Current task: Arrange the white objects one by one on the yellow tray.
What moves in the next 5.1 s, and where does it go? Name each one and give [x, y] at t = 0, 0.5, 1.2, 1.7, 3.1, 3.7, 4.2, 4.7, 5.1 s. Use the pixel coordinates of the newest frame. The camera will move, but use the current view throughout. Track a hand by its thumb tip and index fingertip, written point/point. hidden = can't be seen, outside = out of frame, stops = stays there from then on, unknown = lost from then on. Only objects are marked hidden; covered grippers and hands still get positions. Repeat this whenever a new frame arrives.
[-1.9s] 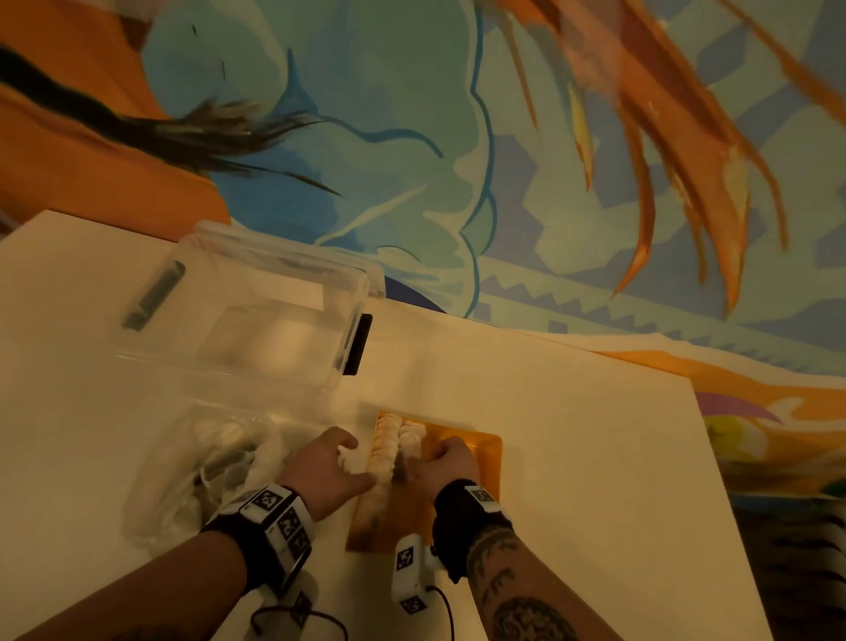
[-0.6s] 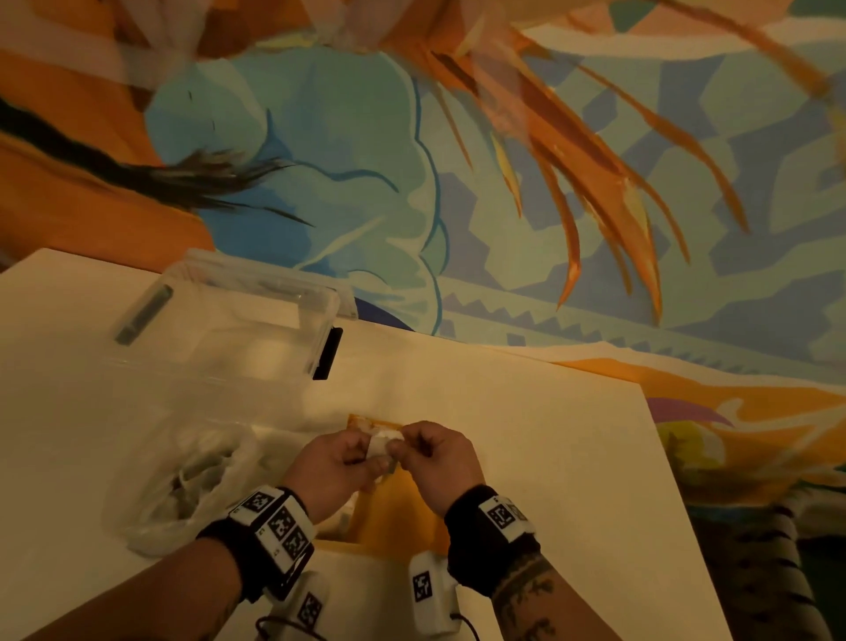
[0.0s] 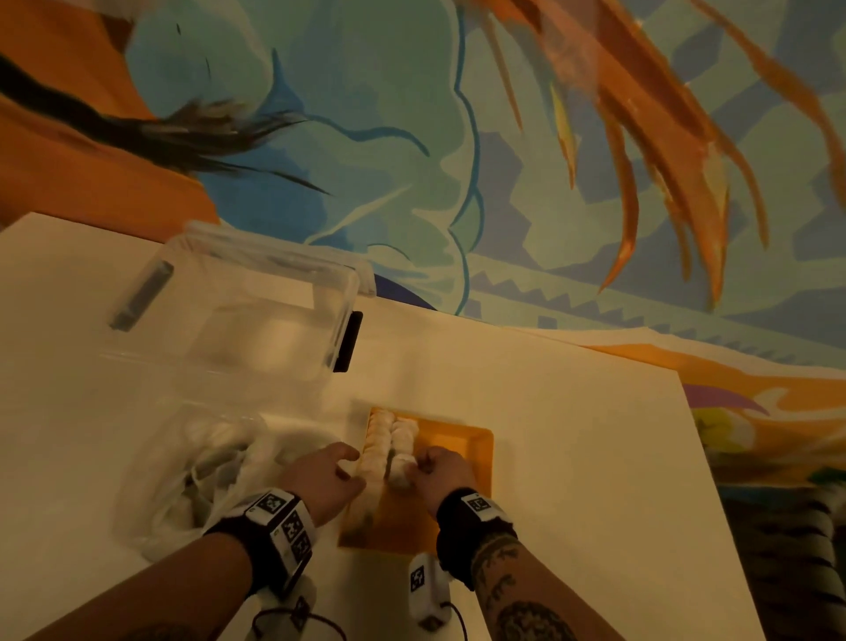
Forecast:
small white pouch: hidden hidden [388, 452] [440, 457] [397, 483] [397, 477] [395, 488] stops
left hand: [366, 479]/[357, 453] [366, 479]/[359, 454] [368, 389]/[395, 403] [436, 455]/[441, 432] [358, 490]/[353, 458] [358, 491]/[356, 463] [362, 484]/[361, 459] [219, 446]/[230, 448] [237, 487]/[243, 455]
right hand: [410, 462]/[415, 459] [403, 461]/[412, 458] [393, 463]/[400, 471] [448, 476]/[460, 460] [387, 489]/[412, 480] [396, 476]/[409, 468] [396, 555]/[397, 556] [392, 547]/[387, 551] [388, 549]/[387, 561]

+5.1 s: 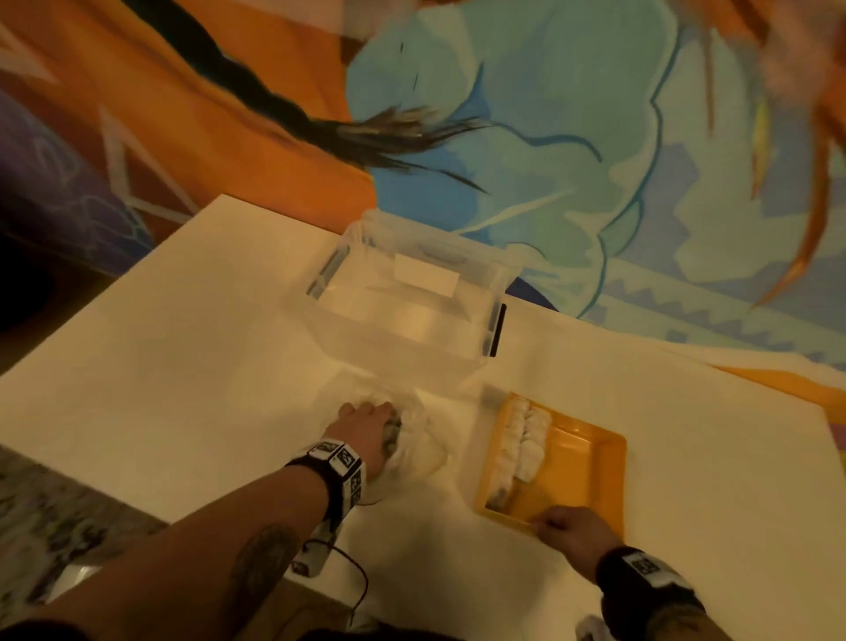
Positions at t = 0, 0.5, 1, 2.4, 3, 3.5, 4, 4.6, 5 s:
small white pouch: hidden [377, 407] [357, 382] [613, 424] [622, 442] [615, 439] [592, 434] [530, 479] [529, 480]
left hand: [393, 443]/[391, 418] [385, 411]/[384, 410] [376, 389]/[373, 372] [627, 402]/[599, 395] [646, 454]/[635, 440] [615, 440]/[598, 436] [581, 439]/[582, 438] [509, 472]/[497, 452] [510, 472]/[497, 455]
right hand: [528, 523]/[529, 533] [532, 523]/[530, 529] [530, 522]/[528, 530] [618, 422]/[615, 421] [655, 427]/[656, 466] [636, 427]/[634, 440] [601, 434]/[601, 436] [538, 474]/[541, 468] [528, 480]/[543, 479]

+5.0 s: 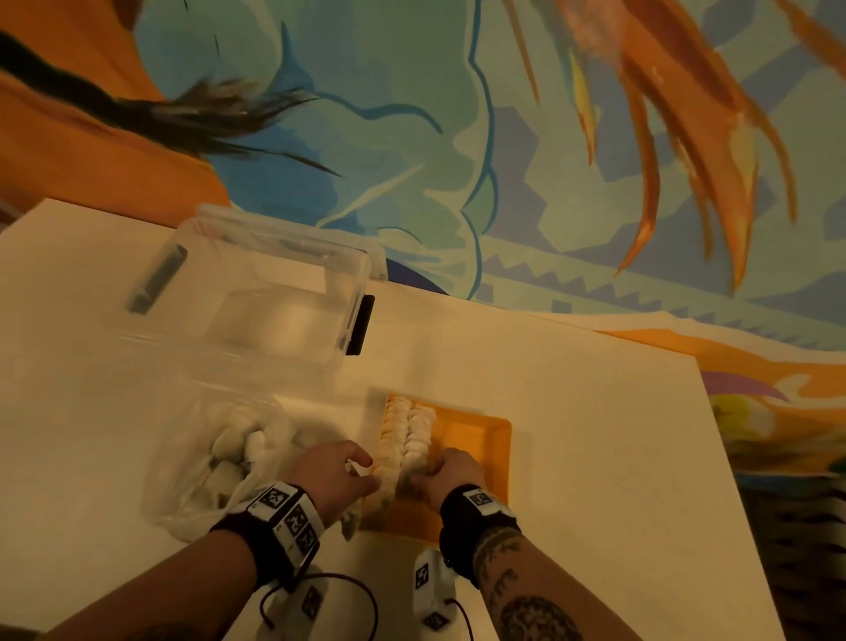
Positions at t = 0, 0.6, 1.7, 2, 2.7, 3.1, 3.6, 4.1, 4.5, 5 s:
small white pouch: hidden [412, 463] [442, 428] [437, 428] [411, 482] [412, 479] hidden hidden hidden hidden
small white pouch: hidden hidden hidden hidden hidden hidden [419, 466] [458, 454] [475, 437] [458, 449]
left hand: [382, 476]/[371, 460] [419, 404]/[423, 408] [436, 440]/[439, 434] [417, 429]/[421, 425] [382, 456]/[377, 437] [380, 431]/[375, 429] [421, 404]/[438, 407] [442, 413]/[450, 429] [458, 441]/[449, 449] [449, 445]/[456, 441]
right hand: [411, 479]/[428, 474] [422, 470]/[423, 469] [451, 439]/[455, 435] [445, 440]/[457, 449] [413, 484]/[424, 490] [425, 474]/[432, 471] [422, 460]/[423, 470] [465, 450]/[472, 455] [482, 445]/[482, 448] [469, 443]/[468, 440]

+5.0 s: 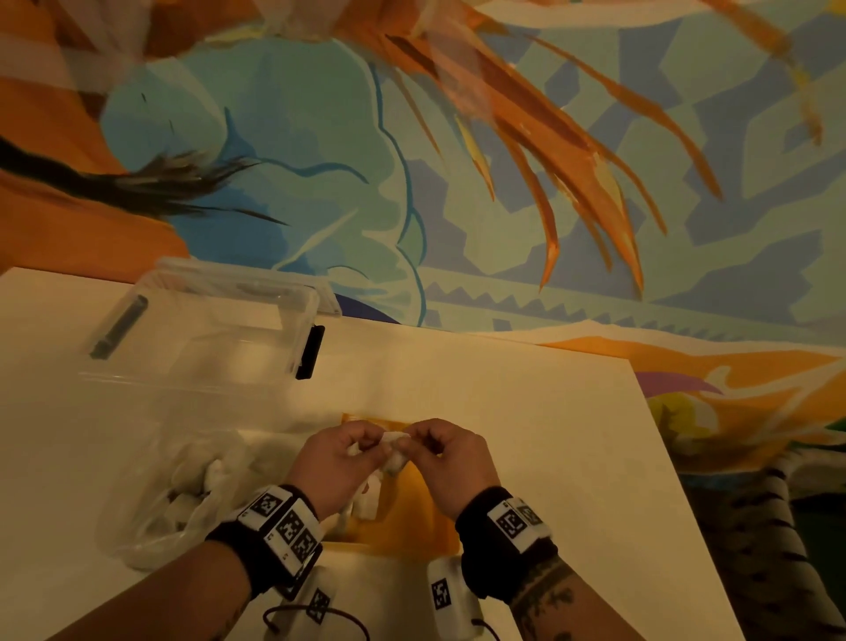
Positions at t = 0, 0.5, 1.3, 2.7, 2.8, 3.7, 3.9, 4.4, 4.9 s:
small white pouch: [394, 445] [362, 445] [371, 506] hidden hidden hidden hidden hidden hidden
small white pouch: hidden hidden hidden [379, 437] [380, 436] [368, 512] [367, 510] [365, 507] hidden
left hand: [388, 444]/[392, 438] [354, 455]/[357, 455] [332, 493]/[324, 483] [367, 416]/[370, 435] [374, 427]/[375, 438] [329, 501]/[323, 490] [330, 500]/[324, 490] [319, 443]/[324, 469] [336, 397]/[369, 406]
right hand: [402, 438]/[402, 435] [359, 455]/[366, 440] [373, 505]/[392, 498] [382, 442]/[391, 453] [381, 450]/[392, 459] [366, 517]/[383, 516] [367, 511]/[386, 511] [383, 486]/[392, 482] [350, 462]/[357, 443]

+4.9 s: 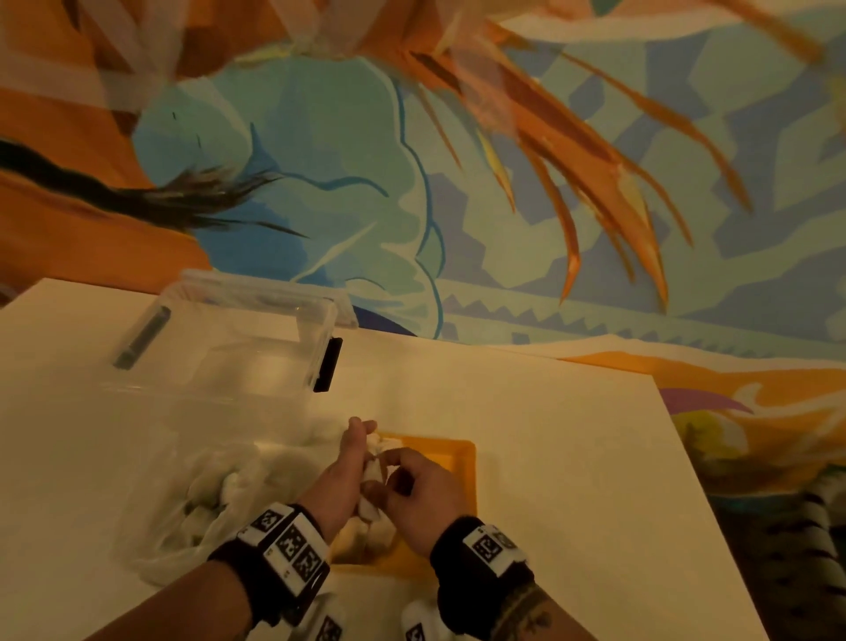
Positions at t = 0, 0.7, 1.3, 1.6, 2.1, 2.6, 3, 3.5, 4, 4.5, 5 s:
small white pouch: [371, 478] [402, 449] [403, 467] [387, 493] [383, 492] [389, 532] [385, 539] [381, 543] stops
small white pouch: hidden hidden hidden hidden hidden hidden [326, 510] [324, 505] [362, 476] [400, 469] [399, 479]
left hand: [356, 413]/[387, 421] [376, 458]/[382, 466] [376, 458]/[378, 468] [373, 477]/[378, 486] [377, 486]/[379, 484] [347, 512]/[337, 499] [348, 517]/[340, 505] [346, 506]/[336, 501] [359, 431]/[386, 427] [381, 481]/[384, 467] [392, 491]/[392, 494]
right hand: [368, 480]/[375, 459] [410, 458]/[399, 452] [415, 503]/[404, 469] [387, 499]/[390, 498] [382, 503]/[389, 500] [397, 535]/[402, 536] [390, 544]/[399, 544] [390, 537]/[402, 531] [359, 485]/[366, 487] [404, 478]/[419, 453] [397, 487]/[407, 465]

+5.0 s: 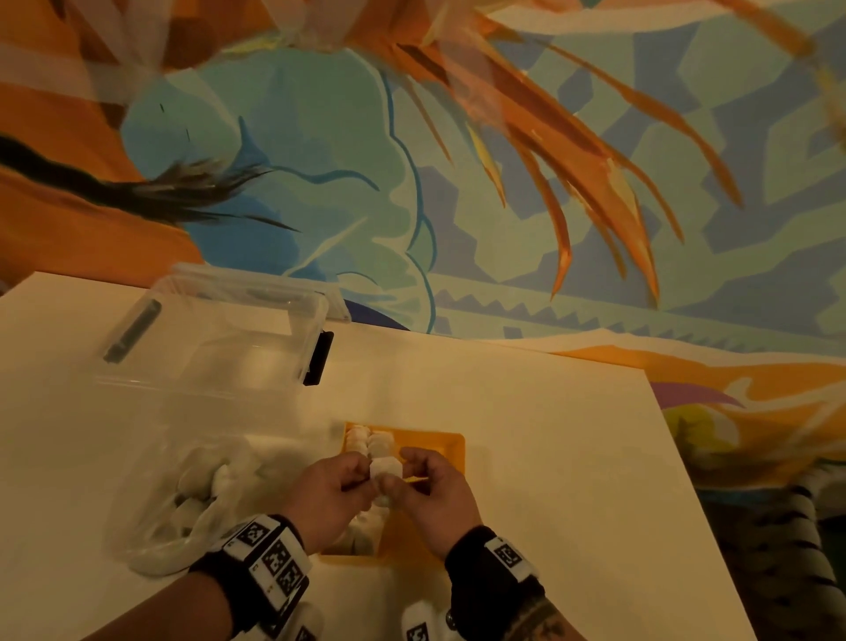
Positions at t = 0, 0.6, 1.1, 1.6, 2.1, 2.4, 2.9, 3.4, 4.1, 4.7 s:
small white pouch: [386, 470] [403, 453] stops
bunch of white pouches: hidden hidden hidden hidden hidden hidden [222, 510] [176, 491] [197, 457] [387, 457]
left hand: [379, 483]/[379, 485] [340, 498]/[335, 463] [341, 500]/[338, 462] [338, 499]/[336, 464] [314, 474]/[319, 469] [172, 475]/[192, 461] [229, 535]/[243, 480] [196, 515]/[176, 498] [210, 467]/[214, 464] [392, 444]/[395, 444]
right hand: [384, 478]/[394, 457] [400, 456]/[410, 458] [398, 453]/[404, 454] [384, 545]/[392, 549] [366, 555]/[383, 558] [382, 556]/[381, 562] [388, 554]/[387, 565] [387, 557]/[384, 565] [378, 548]/[381, 558] [400, 472]/[405, 481]

